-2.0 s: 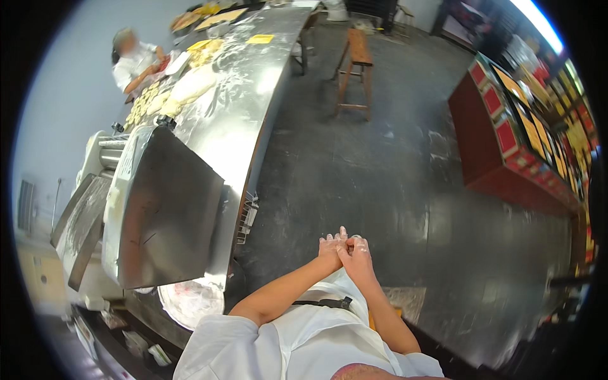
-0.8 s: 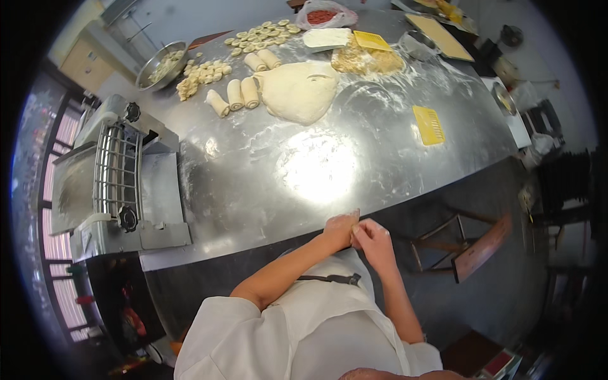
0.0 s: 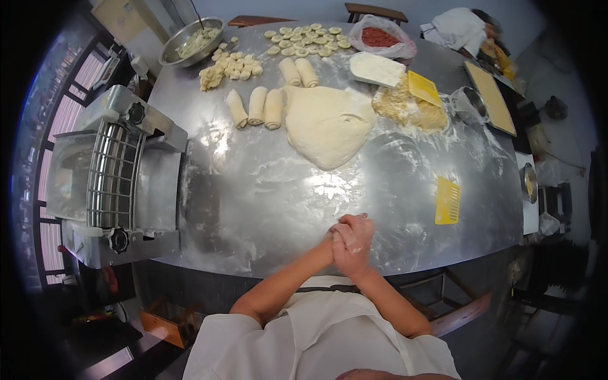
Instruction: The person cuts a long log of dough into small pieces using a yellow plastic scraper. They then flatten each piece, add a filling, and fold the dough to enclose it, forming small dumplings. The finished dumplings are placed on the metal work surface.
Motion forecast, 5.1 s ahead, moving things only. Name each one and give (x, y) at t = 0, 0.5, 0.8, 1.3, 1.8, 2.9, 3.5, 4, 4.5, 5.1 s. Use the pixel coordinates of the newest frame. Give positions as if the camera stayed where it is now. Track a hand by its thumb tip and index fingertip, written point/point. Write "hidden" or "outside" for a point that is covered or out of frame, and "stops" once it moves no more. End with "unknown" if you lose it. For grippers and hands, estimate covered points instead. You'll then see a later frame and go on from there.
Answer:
yellow plastic scraper: (447, 200) (447, 200) (447, 200) (447, 200) (447, 200) (427, 195) (303, 118) (290, 131) (333, 119) (318, 147)
rolled dough cylinder: (237, 108) (237, 108) (237, 108) (233, 119) (227, 103) (227, 116) stops
large dough slab: (328, 124) (328, 124) (328, 124) (328, 124) (328, 124) (328, 124) (328, 128) (328, 121) (316, 114) (316, 114)
long dough log: hidden hidden hidden hidden hidden hidden hidden hidden (330, 147) (338, 168)
left hand: (356, 242)/(357, 232) (344, 228)/(350, 208) (247, 132)/(238, 125) (235, 103)/(229, 108) (238, 107)/(224, 95) (309, 146)/(281, 138) (311, 135)/(283, 133) (330, 147)/(316, 148) (324, 148)/(301, 137) (353, 189)/(346, 176)
right hand: (336, 235)/(334, 228) (364, 191)/(362, 183) (374, 190)/(374, 176) (374, 189)/(373, 174) (375, 189)/(374, 176) (432, 200)/(440, 205) (314, 117)/(311, 109) (303, 130)/(298, 125) (351, 116)/(346, 110) (330, 147)/(323, 143)

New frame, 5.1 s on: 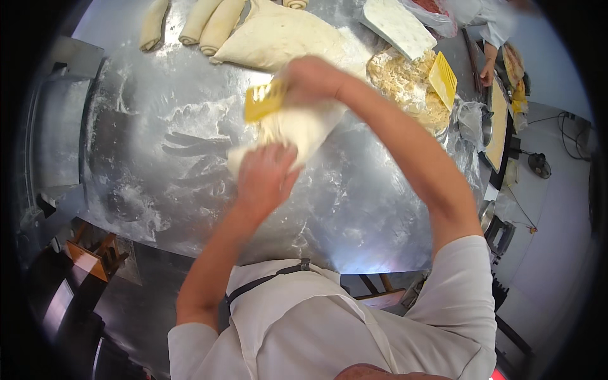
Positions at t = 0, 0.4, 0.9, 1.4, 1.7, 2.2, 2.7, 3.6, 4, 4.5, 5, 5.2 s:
yellow plastic scraper: (265, 100) (343, 78) (329, 144) (400, 182) (400, 194) (400, 194) (396, 179) (381, 213) (356, 176) (384, 147) (316, 167) (332, 136)
long dough log: (285, 136) (287, 144) (284, 183) (303, 202) (298, 175) (270, 171) (268, 179) (270, 172) (266, 168) (256, 175) (245, 171) (229, 173)
rounded triangular dough piece: hidden hidden hidden hidden hidden hidden hidden hidden (371, 173) (400, 161) (386, 162) (386, 162)
small dough piece: hidden hidden hidden hidden hidden hidden hidden hidden hidden hidden (337, 169) (354, 156)
left hand: (297, 172)/(293, 150) (310, 155)/(285, 115) (303, 206)/(315, 171) (300, 238)/(299, 196) (285, 190)/(301, 149) (203, 170)/(207, 148) (329, 211)/(348, 174) (316, 170)/(324, 140) (328, 172)/(341, 152) (319, 171)/(333, 152) (297, 175)/(303, 160) (295, 180)/(302, 170)
right hand: (284, 100)/(278, 90) (360, 87)/(359, 77) (340, 159)/(341, 147) (381, 193)/(403, 171) (305, 193)/(316, 161) (312, 175)/(306, 159) (388, 187)/(416, 181) (386, 218)/(394, 212) (358, 197)/(363, 188) (383, 160)/(390, 154) (308, 192)/(315, 183) (325, 152)/(332, 143)

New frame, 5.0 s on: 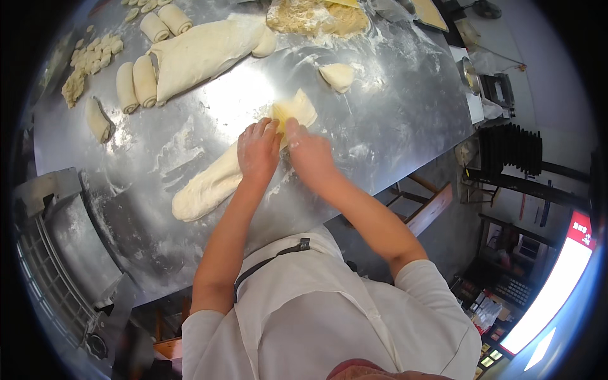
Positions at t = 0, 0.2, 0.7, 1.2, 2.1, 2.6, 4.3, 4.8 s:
yellow plastic scraper: (282, 116) (277, 87) (266, 145) (232, 102) (199, 122) (211, 196) (267, 216) (267, 216)
long dough log: (237, 163) (226, 173) (222, 181) (219, 181) (211, 190) (214, 198) hidden hidden
small dough piece: (302, 108) (307, 90) (301, 96) stops
small dough piece: hidden hidden (279, 129) (278, 94) (275, 104) stops
small dough piece: hidden hidden hidden hidden (252, 111) (247, 129) stops
small dough piece: hidden hidden hidden hidden hidden (229, 175) (220, 156) (220, 156)
dough piece for dumpling: hidden hidden hidden hidden hidden hidden (183, 211) (218, 183)
left hand: (279, 137)/(275, 123) (279, 142)/(279, 130) (256, 159)/(249, 141) (250, 162)/(247, 145) (231, 184)/(220, 166) (213, 206)/(201, 193) (168, 217)/(178, 194) (210, 182)/(212, 167)
right hand: (294, 141)/(293, 131) (284, 104)/(284, 93) (284, 161)/(286, 153) (249, 116)/(249, 105) (222, 137)/(218, 124) (234, 205)/(232, 196) (269, 169)/(275, 155) (256, 56)/(265, 43)

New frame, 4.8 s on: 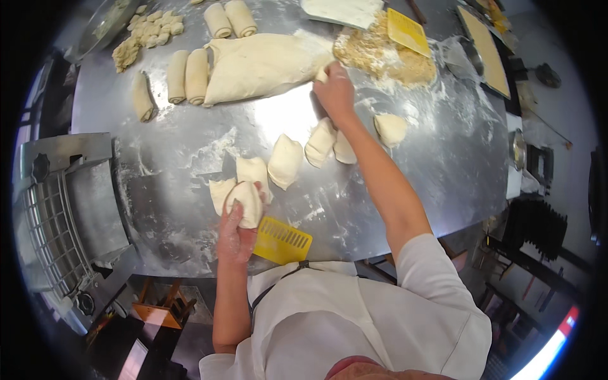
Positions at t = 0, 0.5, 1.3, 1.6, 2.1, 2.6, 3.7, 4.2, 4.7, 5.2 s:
dough piece for dumpling: (244, 203) (255, 190) (240, 229) (280, 245) (373, 193) (364, 193) (368, 177) (395, 124) (376, 170) (339, 195)
lump of tan filling: hidden hidden hidden hidden hidden hidden (406, 83) (413, 123) (386, 168) (341, 194)
left hand: (237, 202)/(244, 184) (239, 186)/(248, 172) (233, 225)/(231, 206) (269, 256)/(280, 221) (292, 234)/(295, 224) (326, 213)/(325, 205) (362, 161)/(362, 154) (409, 124)/(390, 113) (375, 161)/(369, 145) (333, 188)/(336, 170)
right hand: (315, 81)/(328, 70) (272, 208)/(271, 198) (254, 262)/(257, 226) (275, 251)/(272, 230) (382, 179)/(403, 163) (360, 196)/(374, 176) (400, 84)/(409, 81) (403, 144)/(407, 122) (390, 183)/(388, 154) (400, 132)/(399, 115)

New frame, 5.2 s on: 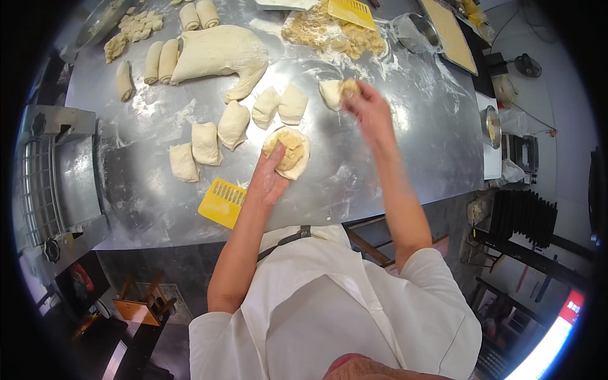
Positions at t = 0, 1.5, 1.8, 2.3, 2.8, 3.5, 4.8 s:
dough piece for dumpling: (287, 153) (313, 169) (307, 173) (295, 190) (293, 173) (320, 119) (211, 182)
lump of tan filling: (289, 152) (314, 165) (307, 173) (295, 185) (293, 171) (320, 114) hidden
left hand: (279, 143)/(285, 131) (309, 158)/(315, 154) (312, 164)/(309, 157) (284, 174)/(301, 174) (263, 156)/(290, 152) (325, 109)/(314, 102) (180, 178)/(204, 165)
right hand: (346, 94)/(349, 81) (316, 196)/(310, 142) (309, 192)/(300, 149) (287, 208)/(294, 149) (363, 75)/(368, 59) (335, 115)/(331, 102) (207, 189)/(193, 168)

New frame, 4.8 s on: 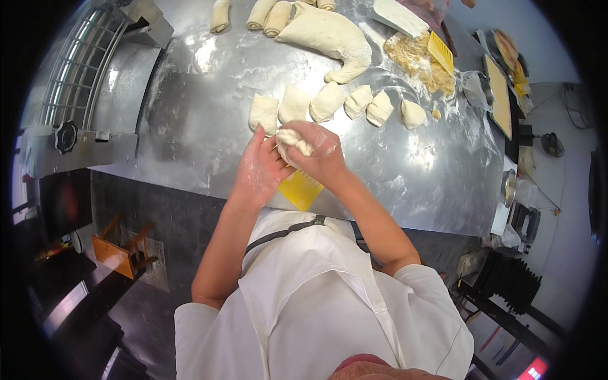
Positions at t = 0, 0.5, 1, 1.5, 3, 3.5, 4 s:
small dough piece: (264, 113) (264, 113) (264, 113) (266, 110) (426, 153) (402, 156) (387, 171)
dough piece for dumpling: (293, 144) (285, 144) (256, 99) (244, 70) stops
left hand: (264, 127)/(289, 126) (262, 125)/(286, 121) (235, 81)/(248, 74) (264, 117)/(250, 99) (330, 147)/(333, 135) (361, 162)/(363, 162) (371, 145)/(369, 150)
right hand: (291, 148)/(289, 122) (278, 158)/(289, 95) (302, 70)/(313, 42) (391, 22)/(393, 16) (413, 150)/(437, 145) (391, 149)/(409, 137) (378, 170)/(387, 162)

